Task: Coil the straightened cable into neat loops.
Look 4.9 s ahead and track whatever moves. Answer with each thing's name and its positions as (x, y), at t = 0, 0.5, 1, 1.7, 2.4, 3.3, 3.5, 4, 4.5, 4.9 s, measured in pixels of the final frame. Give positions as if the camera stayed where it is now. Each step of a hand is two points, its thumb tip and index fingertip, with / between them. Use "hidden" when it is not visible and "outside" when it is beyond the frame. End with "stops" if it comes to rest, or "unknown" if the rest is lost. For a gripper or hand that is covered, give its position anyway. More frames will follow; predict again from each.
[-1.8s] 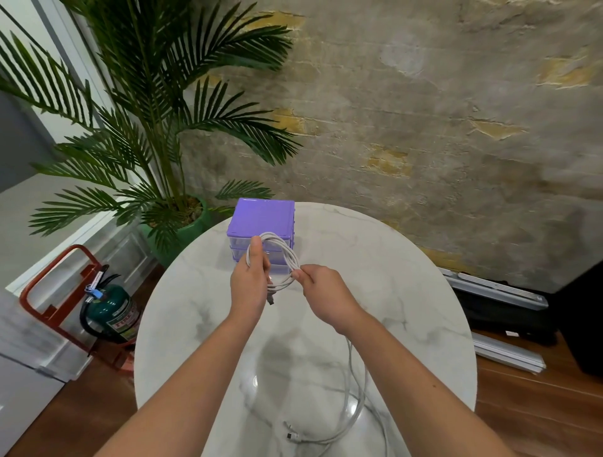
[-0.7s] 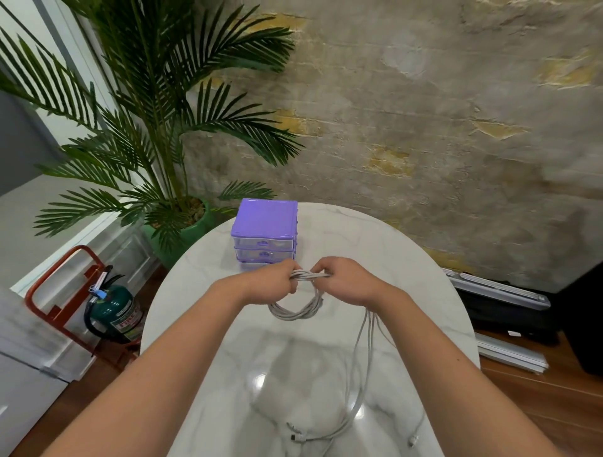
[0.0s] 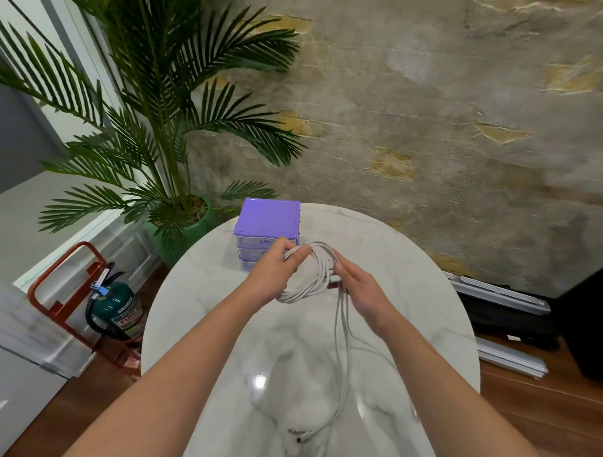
bundle of white cables: (313, 275) (316, 268) (318, 272) (312, 265) (305, 267) (293, 273) (291, 265) (294, 267) (297, 261) (285, 264)
left hand: (307, 243)/(298, 257) (304, 239)/(308, 254) (308, 241)/(311, 253) (309, 243)/(316, 254) (303, 240)/(301, 251) (306, 270)/(283, 270) (298, 267)/(274, 266) (294, 258)/(272, 259) (301, 253)/(288, 265) (294, 256)/(263, 266)
right hand: (332, 266)/(325, 251) (329, 285)/(325, 286) (321, 284)/(316, 280) (298, 283)/(300, 290) (323, 263)/(320, 270) (312, 259)/(306, 267) (323, 247)/(310, 254) (321, 266)/(314, 261) (336, 245)/(321, 250) (333, 277)/(327, 292)

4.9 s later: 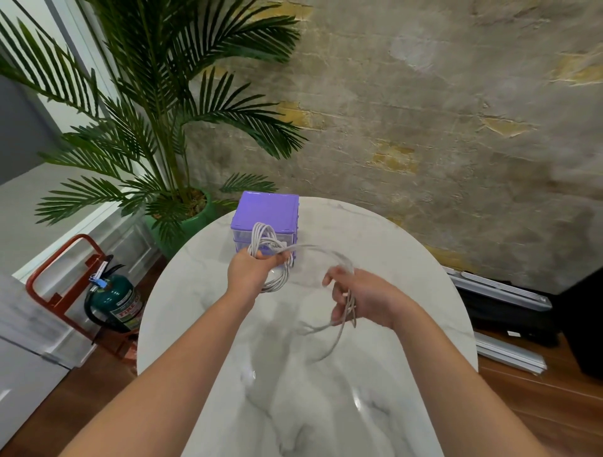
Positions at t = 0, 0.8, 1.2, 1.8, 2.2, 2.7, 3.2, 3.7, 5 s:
bundle of white cables: (281, 259) (301, 269) (307, 270) (304, 275) (307, 279) (305, 273) (299, 274) (297, 274) (299, 295)
left hand: (290, 252)/(258, 261) (310, 270)/(291, 271) (322, 270)/(305, 269) (318, 285)/(304, 273) (320, 297)/(297, 278) (320, 295)/(292, 269) (313, 280)/(298, 275) (284, 233)/(285, 266) (300, 265)/(307, 285)
right hand: (329, 274)/(323, 288) (313, 254)/(299, 261) (326, 262)/(315, 264) (310, 270)/(313, 272) (318, 268)/(317, 264) (311, 287)/(323, 294) (313, 270)/(322, 281) (307, 266)/(321, 275) (315, 275)/(317, 273)

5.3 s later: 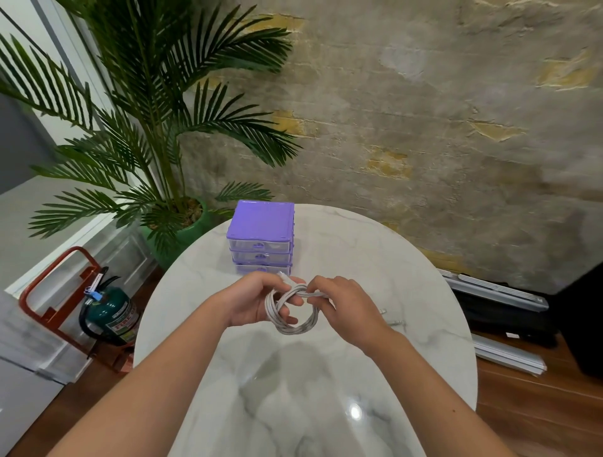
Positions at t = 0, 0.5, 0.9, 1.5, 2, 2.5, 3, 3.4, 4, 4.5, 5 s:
bundle of white cables: (293, 307) (295, 313) (296, 305) (297, 294) (307, 296) (297, 304) (290, 303) (289, 296) (298, 301) (305, 292) (300, 285)
left hand: (290, 293)/(306, 293) (302, 285)/(306, 300) (295, 278)/(302, 291) (300, 261)/(307, 277) (295, 268)/(314, 280) (295, 267)/(312, 277) (295, 260)/(304, 273) (290, 252)/(298, 265) (301, 261)/(307, 276) (291, 262)/(310, 264) (291, 267)/(299, 267)
right hand: (311, 293)/(310, 290) (304, 299)/(309, 301) (317, 289)/(320, 292) (327, 279)/(329, 284) (321, 278)/(326, 280) (317, 287)/(321, 287) (311, 282)/(315, 289) (317, 281)/(317, 291) (314, 281)/(312, 287) (325, 273)/(321, 285) (324, 269)/(331, 278)

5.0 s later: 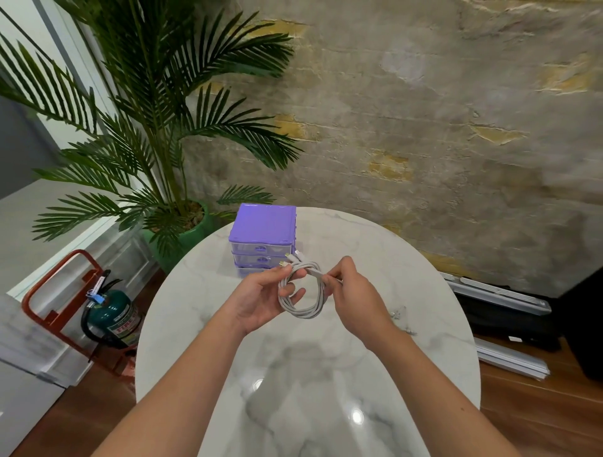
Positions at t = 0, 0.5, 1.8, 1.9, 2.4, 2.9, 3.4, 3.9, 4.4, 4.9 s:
bundle of white cables: (302, 288) (300, 288) (318, 306) (323, 315) (322, 307) (328, 299) (314, 302) (317, 272) (297, 244) (320, 276)
left hand: (294, 270)/(302, 270) (295, 262)/(298, 266) (307, 284)/(313, 275) (309, 296)/(320, 288) (322, 272)/(326, 295) (320, 270)/(330, 284) (330, 272)/(317, 286) (309, 235)/(299, 252) (281, 207)/(275, 232) (315, 248)/(304, 259)
right hand: (327, 272)/(333, 282) (319, 277)/(322, 278) (325, 254)/(340, 291) (322, 260)/(351, 288) (323, 254)/(353, 283) (337, 246)/(343, 286) (350, 287)/(333, 280) (341, 273)/(337, 283) (346, 323)/(342, 336) (334, 273)/(327, 276)

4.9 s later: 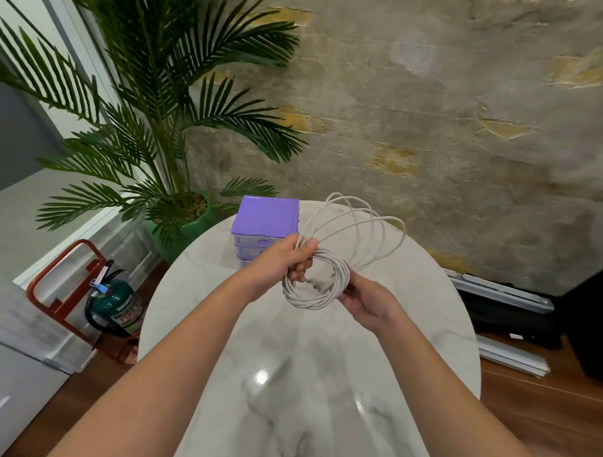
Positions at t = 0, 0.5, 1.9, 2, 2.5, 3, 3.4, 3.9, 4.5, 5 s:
bundle of white cables: (322, 269) (323, 274) (321, 275) (316, 279) (295, 291) (265, 262) (303, 282) (318, 297) (316, 286) (303, 285)
left hand: (317, 242)/(306, 253) (319, 245)/(320, 255) (323, 249)/(311, 258) (322, 254)/(309, 258) (305, 273)/(292, 275) (253, 236)/(244, 244) (300, 253)/(296, 261) (329, 270)/(324, 274) (314, 243)/(315, 268) (306, 250)/(311, 256)
right hand: (336, 268)/(329, 270) (323, 270)/(318, 271) (309, 305)/(322, 288) (310, 308)/(312, 301) (303, 306)/(309, 328) (328, 296)/(351, 330) (337, 296)/(339, 263) (337, 278)/(318, 267) (308, 297)/(323, 282) (289, 290)/(290, 315)

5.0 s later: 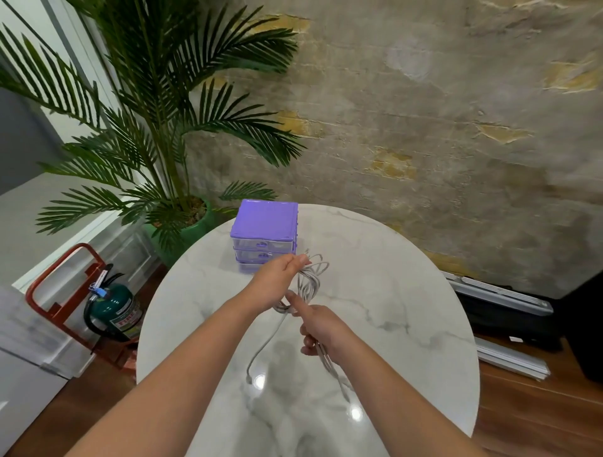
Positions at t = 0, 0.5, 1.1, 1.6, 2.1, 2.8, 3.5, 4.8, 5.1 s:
bundle of white cables: (301, 287) (297, 284) (289, 277) (303, 288) (307, 281) (298, 283) (286, 275) (292, 276) (293, 275)
left hand: (305, 253)/(309, 258) (296, 250)/(301, 257) (284, 241)/(281, 258) (305, 245)/(296, 264) (300, 240)/(303, 259) (297, 239)/(304, 257) (282, 235)/(292, 245) (272, 228)/(285, 245) (278, 247)/(292, 249)
right hand: (288, 293)/(289, 318) (298, 290)/(290, 311) (294, 324)/(299, 324) (321, 260)/(307, 261) (316, 276)/(315, 252) (302, 282)/(318, 300) (315, 289)/(322, 302) (307, 291)/(312, 293) (311, 286)/(320, 283)

